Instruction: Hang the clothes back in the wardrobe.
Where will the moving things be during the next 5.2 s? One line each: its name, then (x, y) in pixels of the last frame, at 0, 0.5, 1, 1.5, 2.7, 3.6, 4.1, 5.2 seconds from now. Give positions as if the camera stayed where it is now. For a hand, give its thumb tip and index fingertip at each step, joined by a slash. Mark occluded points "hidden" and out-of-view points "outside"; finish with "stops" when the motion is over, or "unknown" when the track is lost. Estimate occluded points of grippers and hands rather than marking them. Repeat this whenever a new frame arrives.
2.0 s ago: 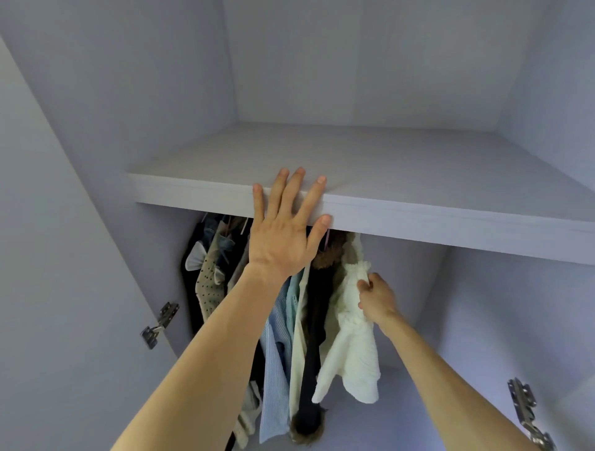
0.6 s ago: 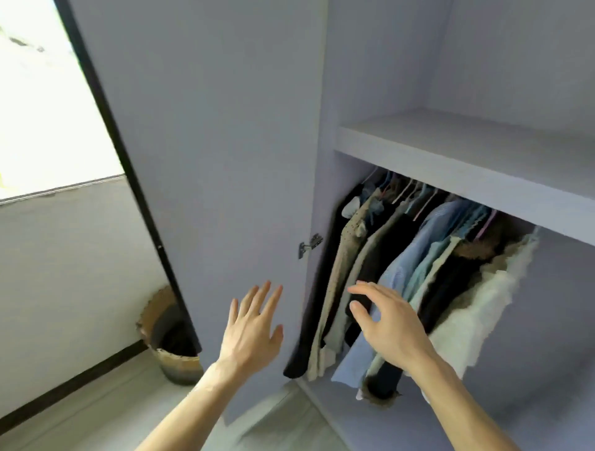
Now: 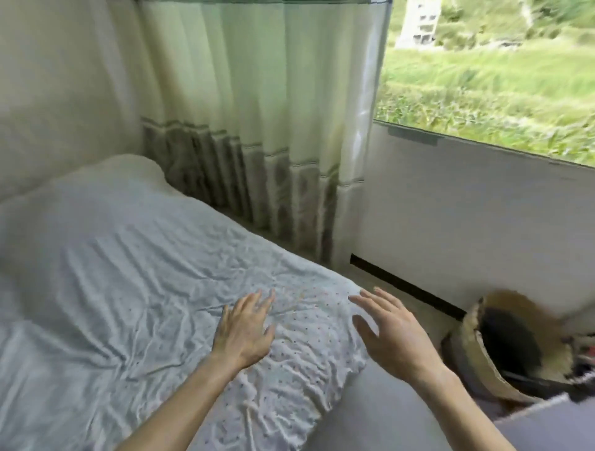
left hand: (274, 322)/(270, 290) outside/(26, 430) outside outside outside outside/(444, 429) outside unknown
right hand: (354, 316)/(349, 295) (161, 348)/(153, 327) outside outside outside (550, 368)/(538, 380) outside unknown

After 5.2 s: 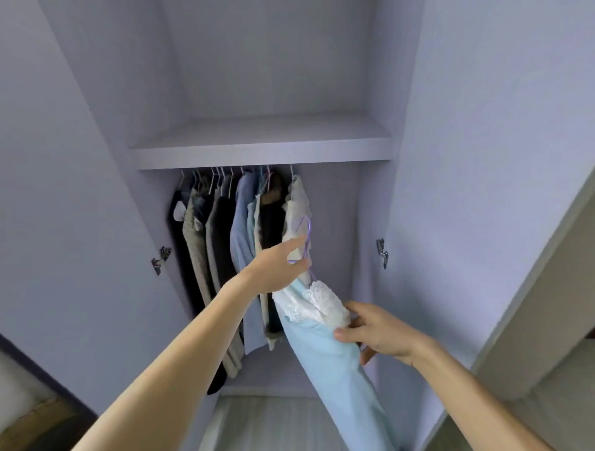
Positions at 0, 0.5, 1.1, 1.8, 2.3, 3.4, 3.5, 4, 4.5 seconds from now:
light blue dress on hanger: (330, 363) (329, 283) (321, 255) (308, 248) (311, 234) stops
left hand: (306, 257)/(312, 244) (248, 212)/(244, 181) (255, 157)/(242, 133) (254, 158)/(241, 133) (172, 298)/(150, 270) unknown
right hand: (336, 335)/(332, 324) (320, 235)/(321, 235) (310, 192)/(312, 193) (302, 212)/(306, 206) (222, 247)/(214, 236) unknown

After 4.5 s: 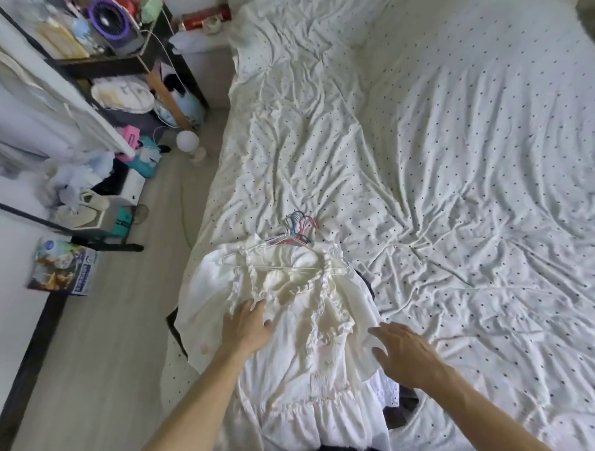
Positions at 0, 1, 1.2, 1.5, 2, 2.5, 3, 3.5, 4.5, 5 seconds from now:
white floral ruffled camisole on hanger: (297, 358) (280, 335) (286, 341) (347, 376) outside outside hidden outside outside hidden
left hand: (268, 317)/(263, 297) (253, 242)/(240, 251) (263, 239)/(250, 251) (381, 239)/(345, 249) unknown
right hand: (371, 344)/(367, 322) (315, 298)/(333, 284) (351, 277)/(379, 247) (547, 312)/(524, 312) unknown

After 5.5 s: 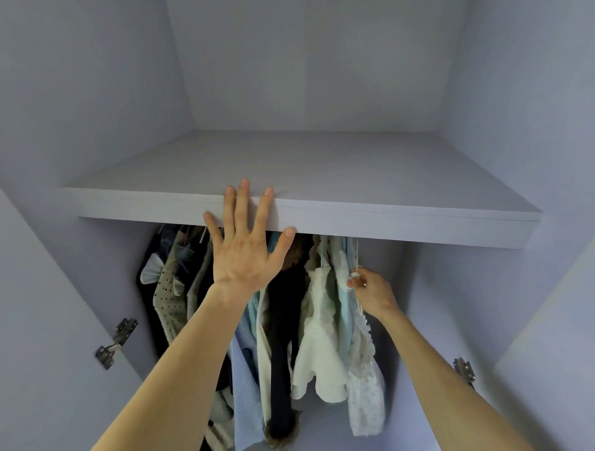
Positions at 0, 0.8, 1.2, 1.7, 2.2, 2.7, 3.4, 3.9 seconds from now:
white floral ruffled camisole on hanger: (364, 377) (349, 312) (349, 312) hidden hidden hidden hidden hidden
left hand: (289, 229)/(264, 188) (266, 258)/(250, 216) outside unknown
right hand: (356, 280)/(349, 280) (333, 332)/(336, 302) outside unknown

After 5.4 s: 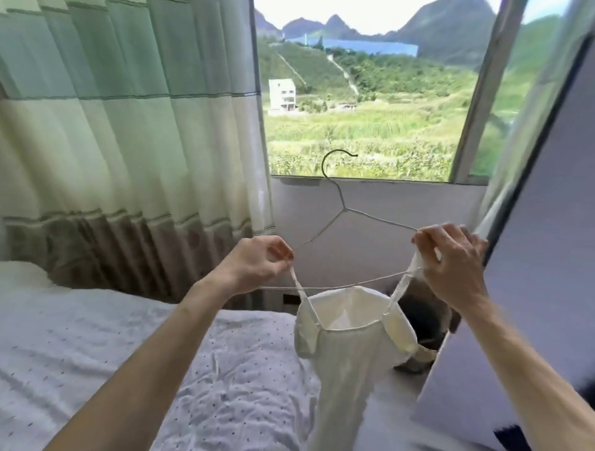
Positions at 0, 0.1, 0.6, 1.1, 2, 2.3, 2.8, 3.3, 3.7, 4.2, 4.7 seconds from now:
cream thin-strap dress on hanger: (351, 358) (376, 355) (432, 355) (424, 333) (408, 306) (427, 300) (452, 334) outside outside outside outside
left hand: (292, 265)/(292, 263) (316, 261)/(315, 259) (438, 180)/(440, 195) (437, 206)/(443, 214) (404, 261)/(399, 269) (423, 239)/(420, 246) (461, 269)/(472, 265) outside outside unknown
right hand: (420, 236)/(414, 241) (454, 236)/(447, 241) (565, 202)/(564, 202) (456, 187)/(451, 203) (510, 158)/(494, 166) (556, 177)/(535, 185) outside outside unknown

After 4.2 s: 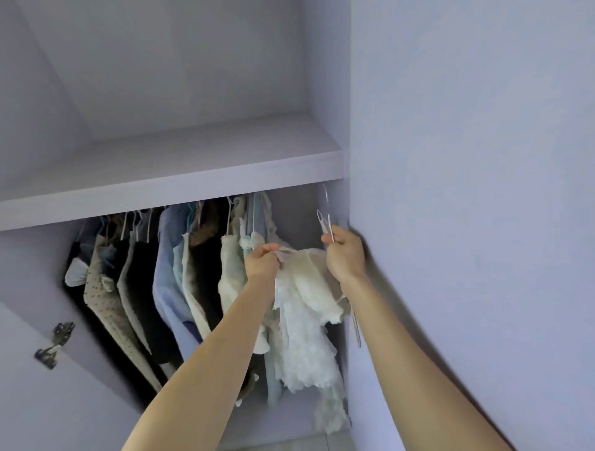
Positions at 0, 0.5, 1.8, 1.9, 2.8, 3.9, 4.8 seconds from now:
cream thin-strap dress on hanger: (307, 321) (330, 379) (291, 344) (292, 349) (295, 308) (293, 316) (317, 350)
left hand: (271, 262)/(280, 249) (275, 279)/(279, 265) (268, 226)/(273, 233) (269, 227)/(274, 235) (217, 217)/(213, 184) (225, 239)/(217, 203) outside/(280, 444)
right hand: (335, 248)/(323, 231) (314, 282)/(306, 278) (281, 275)/(288, 293) (285, 292)/(289, 306) (296, 228)/(294, 230) (276, 245)/(286, 239) (311, 448)/(315, 431)

